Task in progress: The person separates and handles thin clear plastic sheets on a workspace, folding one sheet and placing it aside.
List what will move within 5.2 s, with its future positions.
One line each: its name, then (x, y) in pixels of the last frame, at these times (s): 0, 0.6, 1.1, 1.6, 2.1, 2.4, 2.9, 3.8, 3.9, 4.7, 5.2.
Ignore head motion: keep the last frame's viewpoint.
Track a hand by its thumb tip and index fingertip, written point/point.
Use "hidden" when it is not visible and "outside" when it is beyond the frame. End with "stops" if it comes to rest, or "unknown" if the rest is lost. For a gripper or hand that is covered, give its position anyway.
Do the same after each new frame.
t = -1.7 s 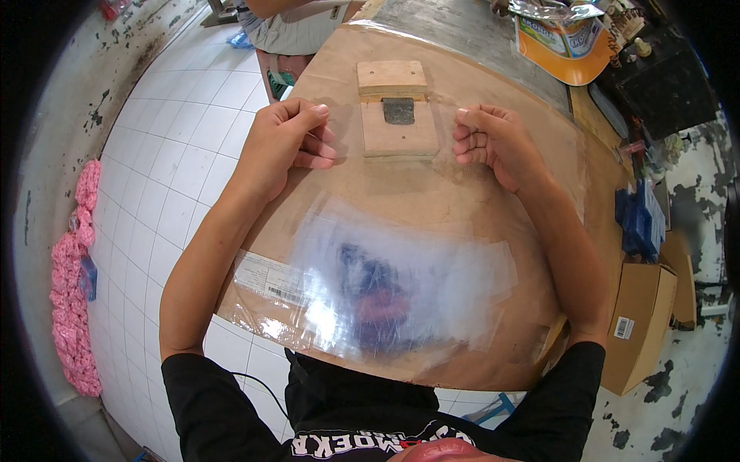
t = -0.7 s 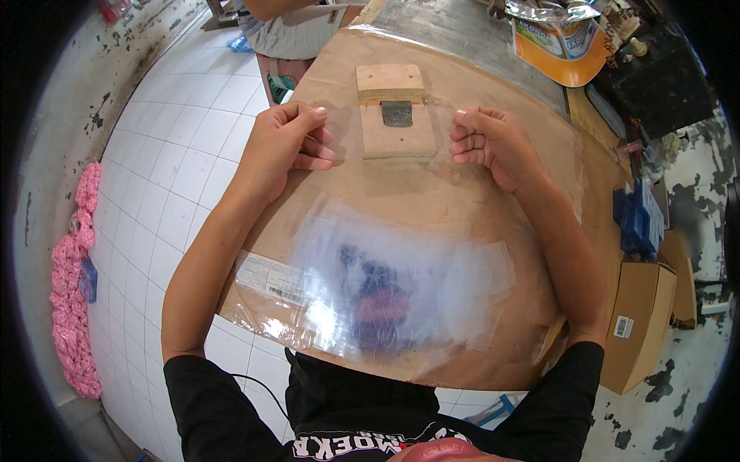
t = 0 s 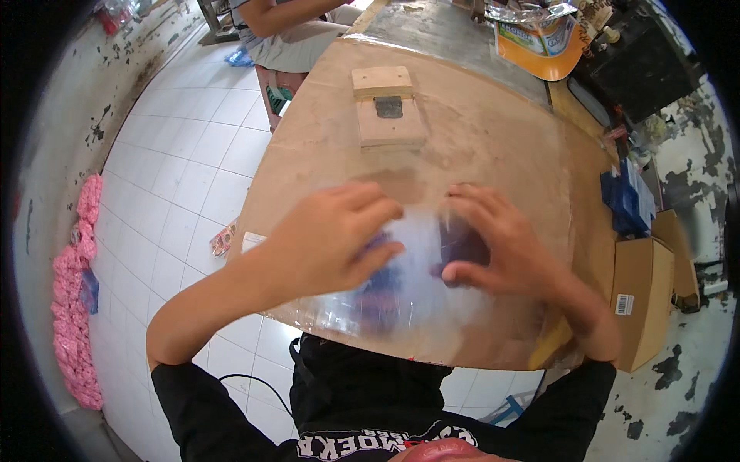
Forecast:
clear plastic sheet: hidden hidden (458, 245) (466, 237) (472, 224) stops
left hand: (393, 242)/(393, 215) (449, 255)/(453, 220) (446, 246)/(443, 234) (449, 231)/(442, 226) (440, 210)/(436, 203) (440, 208)/(437, 201) (443, 207)/(438, 205) (437, 202)/(435, 207) stops
right hand: (454, 258)/(459, 203) (462, 263)/(471, 225) (479, 243)/(481, 229) (490, 233)/(501, 225) (519, 221)/(515, 215) (528, 207)/(520, 205) (529, 211)/(522, 207) (523, 219)/(520, 215) stops

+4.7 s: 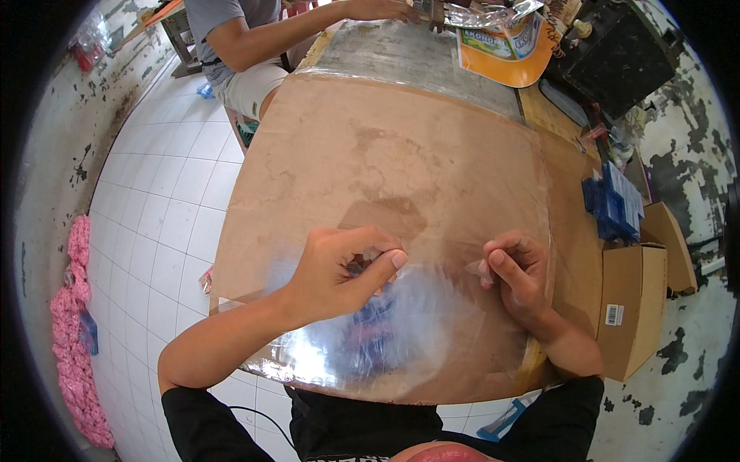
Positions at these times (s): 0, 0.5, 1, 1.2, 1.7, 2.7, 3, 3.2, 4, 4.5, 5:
clear plastic sheet: (437, 270) (437, 270) (434, 259) (433, 259) (431, 259) (433, 253) (430, 255) stops
left hand: (399, 255)/(396, 263) (397, 255)/(393, 263) (377, 221)/(381, 258) (376, 219)/(381, 255) (379, 221)/(380, 249) (372, 215)/(383, 217) (376, 220)/(385, 219) (374, 223)/(384, 224) (374, 223)/(380, 226) stops
right hand: (496, 254)/(489, 250) (496, 253)/(489, 251) (510, 232)/(488, 247) (508, 232)/(485, 246) (503, 234)/(483, 241) (506, 229)/(488, 232) (502, 233)/(485, 236) stops

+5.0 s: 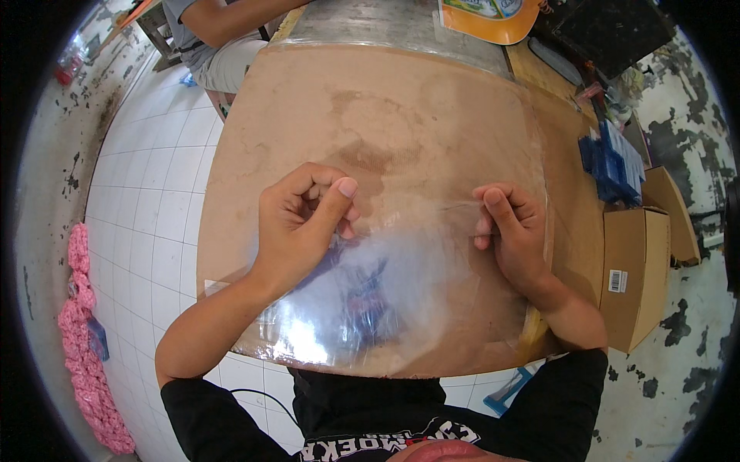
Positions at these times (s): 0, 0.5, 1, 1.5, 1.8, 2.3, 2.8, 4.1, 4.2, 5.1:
clear plastic sheet: (414, 222) (418, 220) (419, 220) (425, 222) (425, 215) (415, 203) (420, 214) (319, 154) (319, 153) (312, 141)
left hand: (347, 184)/(352, 190) (349, 185)/(355, 185) (358, 195)/(357, 185) (379, 225)/(365, 167) (367, 206)/(354, 161) (331, 173)/(342, 166) (359, 182)/(360, 209) (256, 138)/(262, 164) (254, 139)/(262, 164) (251, 128)/(258, 151)
right hand: (493, 191)/(476, 198) (494, 189)/(476, 197) (495, 187)/(477, 195) (495, 189)/(476, 194) (500, 184)/(481, 190) (509, 179)/(488, 185) (512, 186)/(490, 196) (379, 113)/(385, 132) (377, 111)/(383, 129) (368, 100)/(376, 116)

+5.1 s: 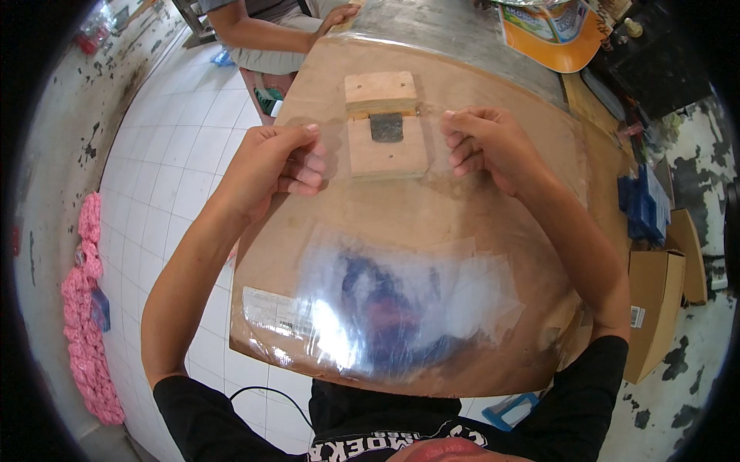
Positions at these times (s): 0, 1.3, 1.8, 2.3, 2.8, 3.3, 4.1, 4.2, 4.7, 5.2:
left hand: (315, 125)/(320, 151) (313, 125)/(317, 144) (313, 126)/(314, 144) (310, 126)/(312, 143) (310, 124)/(311, 142) (303, 122)/(309, 135) (436, 326)/(441, 280) (446, 323)/(452, 276) (460, 304)/(458, 276) (456, 297)/(454, 283)
right hand: (446, 116)/(449, 132) (455, 116)/(459, 134) (453, 121)/(460, 135) (460, 118)/(457, 129) (460, 118)/(460, 131) (466, 117)/(461, 126) (459, 326)/(471, 268) (467, 317)/(476, 266) (480, 291)/(491, 261) (495, 273)/(506, 250)

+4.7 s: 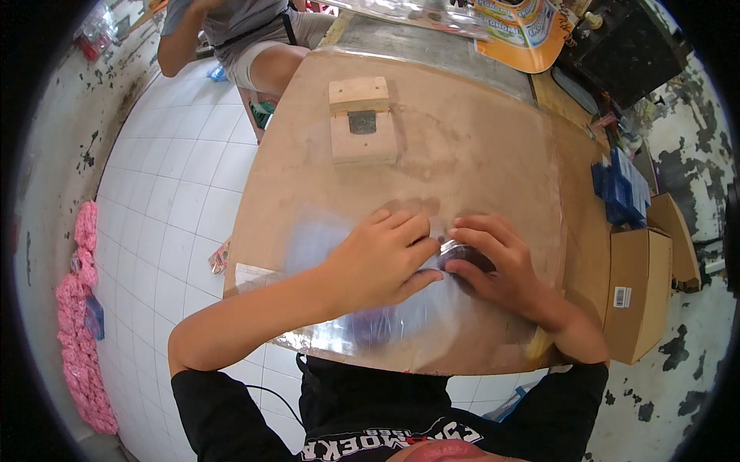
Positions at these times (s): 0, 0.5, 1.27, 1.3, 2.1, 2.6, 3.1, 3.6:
clear plastic sheet: (434, 259) (440, 255) (441, 254) (442, 254) (446, 218) (448, 230) (446, 231) (453, 226)
left hand: (434, 277)/(430, 250) (430, 271)/(426, 256) (426, 257)/(428, 234) (426, 253)/(425, 230) (374, 179)/(390, 177) (402, 210)/(394, 165) (402, 207)/(394, 168) (333, 183)/(319, 155)
right hand: (453, 266)/(460, 235) (466, 249)/(474, 226) (474, 253)/(475, 237) (476, 251)/(476, 235) (510, 207)/(501, 208) (502, 218)/(496, 217) (498, 224)/(493, 220) (508, 210)/(503, 211)

